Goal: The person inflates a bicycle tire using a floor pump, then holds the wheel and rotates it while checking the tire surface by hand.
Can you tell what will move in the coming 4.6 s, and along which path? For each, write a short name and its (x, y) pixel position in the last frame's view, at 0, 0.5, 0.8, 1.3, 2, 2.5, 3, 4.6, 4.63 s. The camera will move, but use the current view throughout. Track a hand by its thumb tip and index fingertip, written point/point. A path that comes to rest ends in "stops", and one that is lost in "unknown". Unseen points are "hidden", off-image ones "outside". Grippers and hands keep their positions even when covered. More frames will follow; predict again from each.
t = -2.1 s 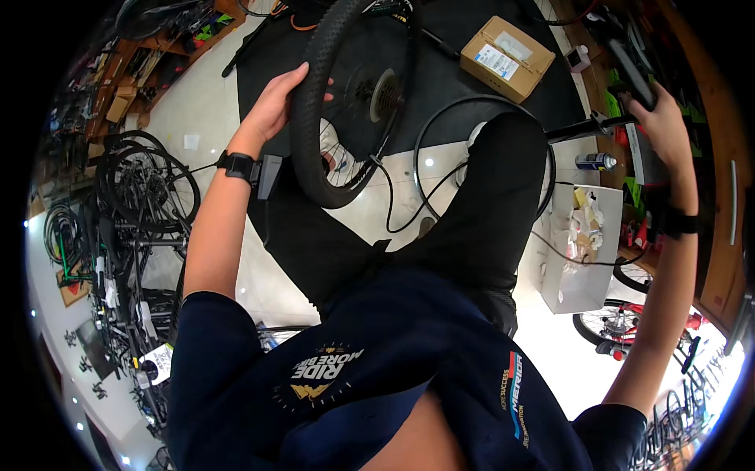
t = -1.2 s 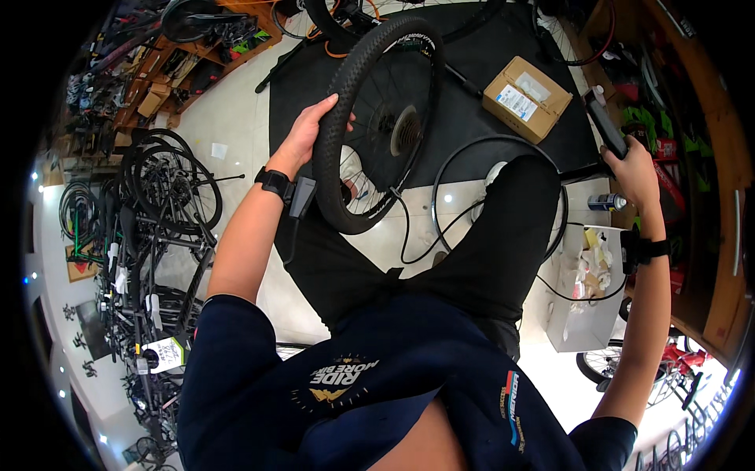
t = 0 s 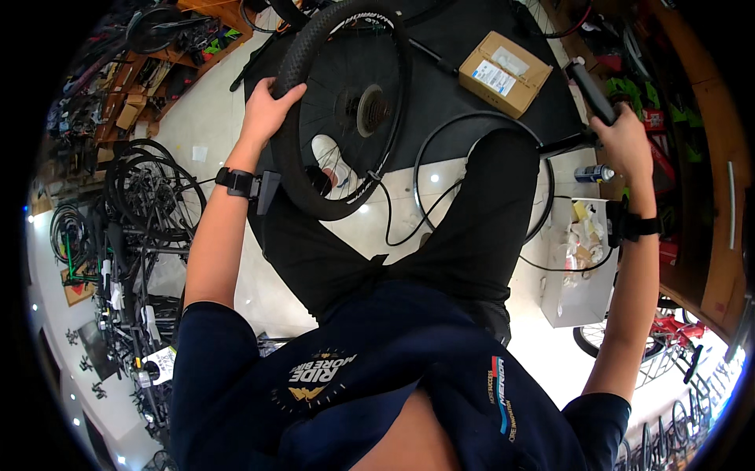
bicycle wheel with knobby black tire: (342, 108) (345, 114) (345, 105) (341, 109) (351, 104) (364, 99) (362, 102) (359, 99) (356, 100)
left hand: (303, 85)/(279, 81) (306, 101)/(286, 96) (307, 92)/(284, 89) (276, 92)/(288, 93) (309, 86)/(326, 95) (327, 80)/(338, 94) (332, 81)/(340, 94) (322, 90)/(291, 74) (320, 92)/(290, 75)
right hand: (593, 114)/(615, 117) (628, 81)/(647, 87) (624, 97)/(640, 98) (588, 117)/(609, 120) (630, 103)/(647, 104) (593, 116)/(613, 117) (592, 119)/(610, 119) (603, 114)/(621, 117) (601, 116)/(620, 119)

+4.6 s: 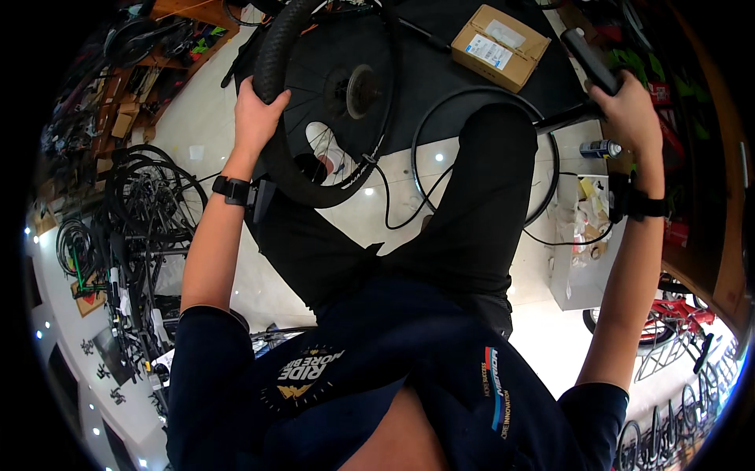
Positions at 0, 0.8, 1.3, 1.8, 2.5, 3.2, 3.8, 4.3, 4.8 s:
bicycle wheel with knobby black tire: (327, 92) (333, 86) (340, 69) (324, 82) (315, 97) (317, 83) (315, 83) (310, 93) (313, 91)
black floor pump: (583, 111) (596, 98) (596, 80) (555, 101) (556, 102) (579, 80) (552, 98) (563, 94) (572, 92)
left hand: (289, 89)/(259, 76) (291, 83)/(267, 70) (301, 61)/(302, 68) (277, 69)/(291, 83) (276, 72)/(263, 63) (290, 68)/(266, 53) (281, 74)/(258, 67) (255, 72)/(270, 81) (262, 67)/(277, 77)
right hand: (592, 85)/(615, 88) (625, 33)/(651, 44) (622, 33)/(646, 38) (568, 70)/(597, 68) (572, 66)/(597, 68) (628, 21)/(651, 24) (567, 68)/(600, 67) (581, 56)/(606, 56) (594, 41)/(620, 46)

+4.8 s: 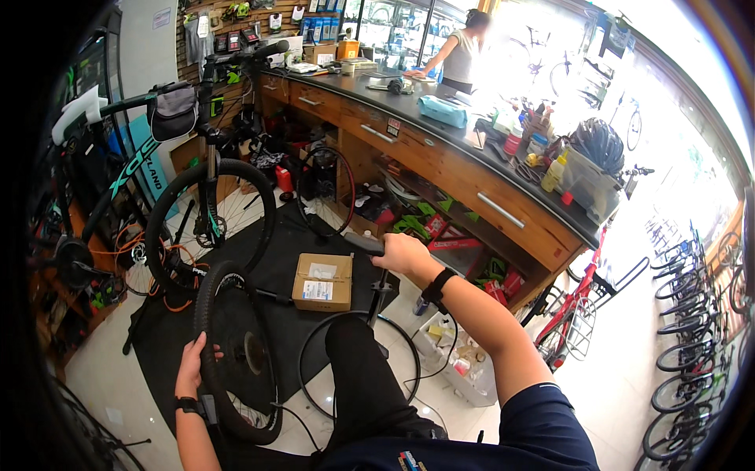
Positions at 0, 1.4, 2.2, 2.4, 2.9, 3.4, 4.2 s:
bicycle wheel with knobby black tire: (238, 352) (250, 340) (258, 335) (253, 333) (241, 325) (234, 334) (238, 380)
black floor pump: (379, 294) (388, 281) (392, 279) (386, 274) (366, 284) (364, 298) (383, 322)
left hand: (201, 332)/(209, 342) (214, 328)/(196, 318) (222, 325)/(202, 314) (220, 324)/(201, 312) (218, 334)/(199, 321) (213, 341)/(193, 328) (221, 358)/(202, 350)
right hand: (376, 261)/(390, 249) (384, 236)/(401, 239) (386, 233)/(401, 236) (382, 234)/(399, 235) (376, 262)/(389, 250) (372, 284)/(383, 269) (401, 281)/(408, 276)

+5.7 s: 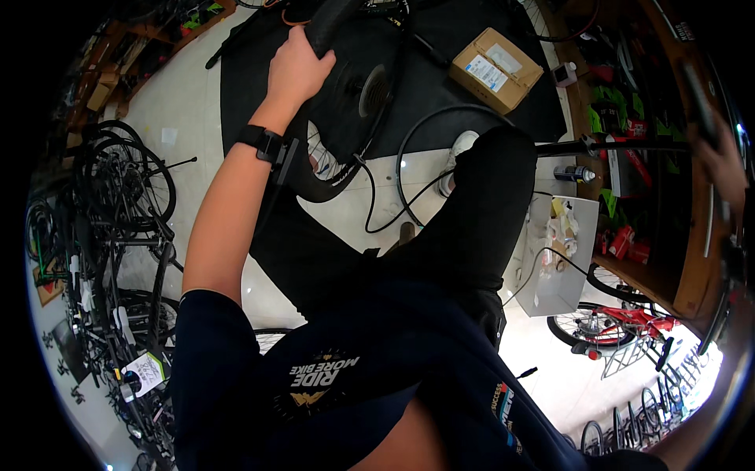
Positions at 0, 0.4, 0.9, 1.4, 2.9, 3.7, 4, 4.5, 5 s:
bicycle wheel with knobby black tire: (340, 92) (345, 85) (343, 81) (345, 94) (366, 99) (364, 79) (364, 80) (362, 88) (358, 86)
left hand: (332, 50)/(305, 31) (329, 45)/(303, 28) (318, 48)/(293, 44) (322, 39)/(340, 50) (337, 57)/(354, 68) (338, 57)/(325, 46) (323, 109)/(293, 91) (325, 91)/(293, 71) (321, 55)/(316, 51)
right hand: (687, 134)/(693, 104) (654, 132)/(666, 110) (598, 140)/(612, 121) unknown

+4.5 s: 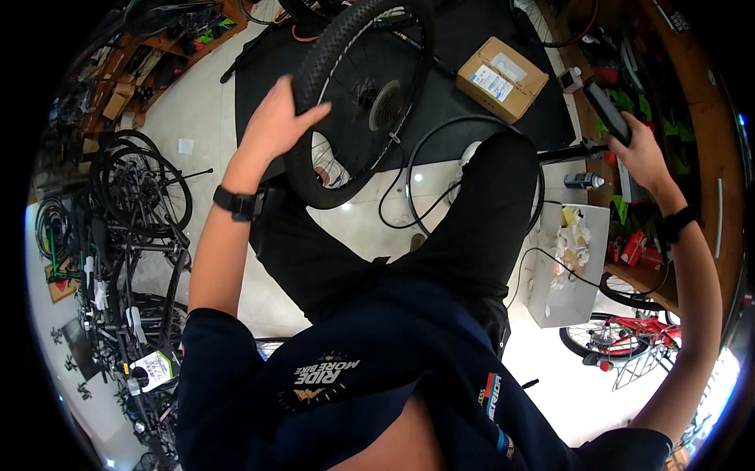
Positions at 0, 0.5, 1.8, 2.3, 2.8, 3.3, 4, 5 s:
bicycle wheel with knobby black tire: (359, 100) (355, 98) (347, 106) (358, 85) (350, 101) (352, 88) (357, 83) (374, 77)
black floor pump: (580, 151) (582, 141) (583, 145) (571, 142) (580, 154) (586, 145) (574, 141) (584, 135)
left hand: (324, 104)/(294, 86) (318, 70)/(315, 66) (317, 82)/(298, 61) (319, 84)/(295, 70) (322, 101)/(297, 92) (320, 78)/(304, 79) (312, 77)/(324, 83) (336, 78)/(315, 53)
right hand: (613, 137)/(618, 114) (687, 123)/(690, 95) (692, 133)/(692, 106) (604, 135)/(617, 113) (615, 142)/(622, 114) (667, 130)/(674, 98) (600, 135)/(610, 118) (649, 124)/(658, 101)

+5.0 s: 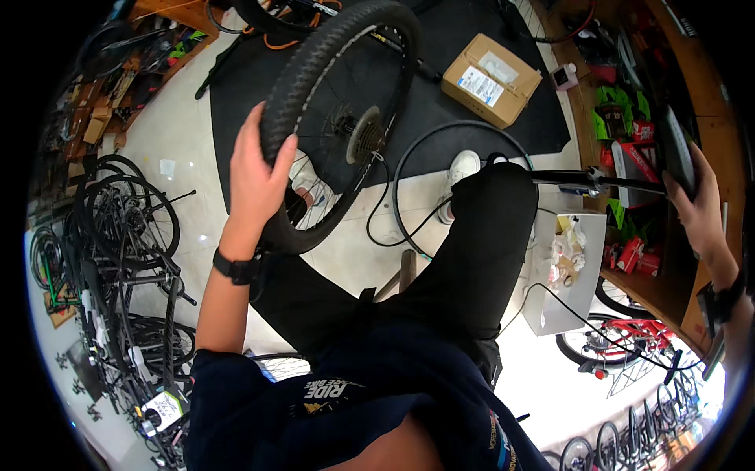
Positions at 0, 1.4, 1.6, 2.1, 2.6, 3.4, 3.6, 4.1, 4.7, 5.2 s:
bicycle wheel with knobby black tire: (339, 126) (337, 132) (343, 110) (368, 90) (340, 137) (339, 180) (340, 178) (329, 163) (333, 136) (323, 161)
black floor pump: (590, 180) (626, 199) (614, 171) (571, 145) (596, 188) (595, 199) (599, 203) (596, 204) (591, 163) (581, 189)
left hand: (292, 135)/(264, 103) (301, 125)/(273, 86) (303, 121)/(277, 82) (294, 112)/(273, 81) (284, 104)/(288, 106) (301, 132)/(323, 153) (303, 129)/(322, 152) (275, 109)/(271, 102) (295, 96)/(261, 74) (306, 128)/(285, 113)
right hand: (667, 177)/(679, 143) (697, 148)/(696, 126) (660, 154)/(667, 123) (590, 147)/(606, 129) (621, 177)/(633, 146) (632, 171)/(642, 162) (635, 177)/(641, 167) (695, 171)/(704, 125) (630, 135)/(643, 111) (609, 168)/(628, 148)

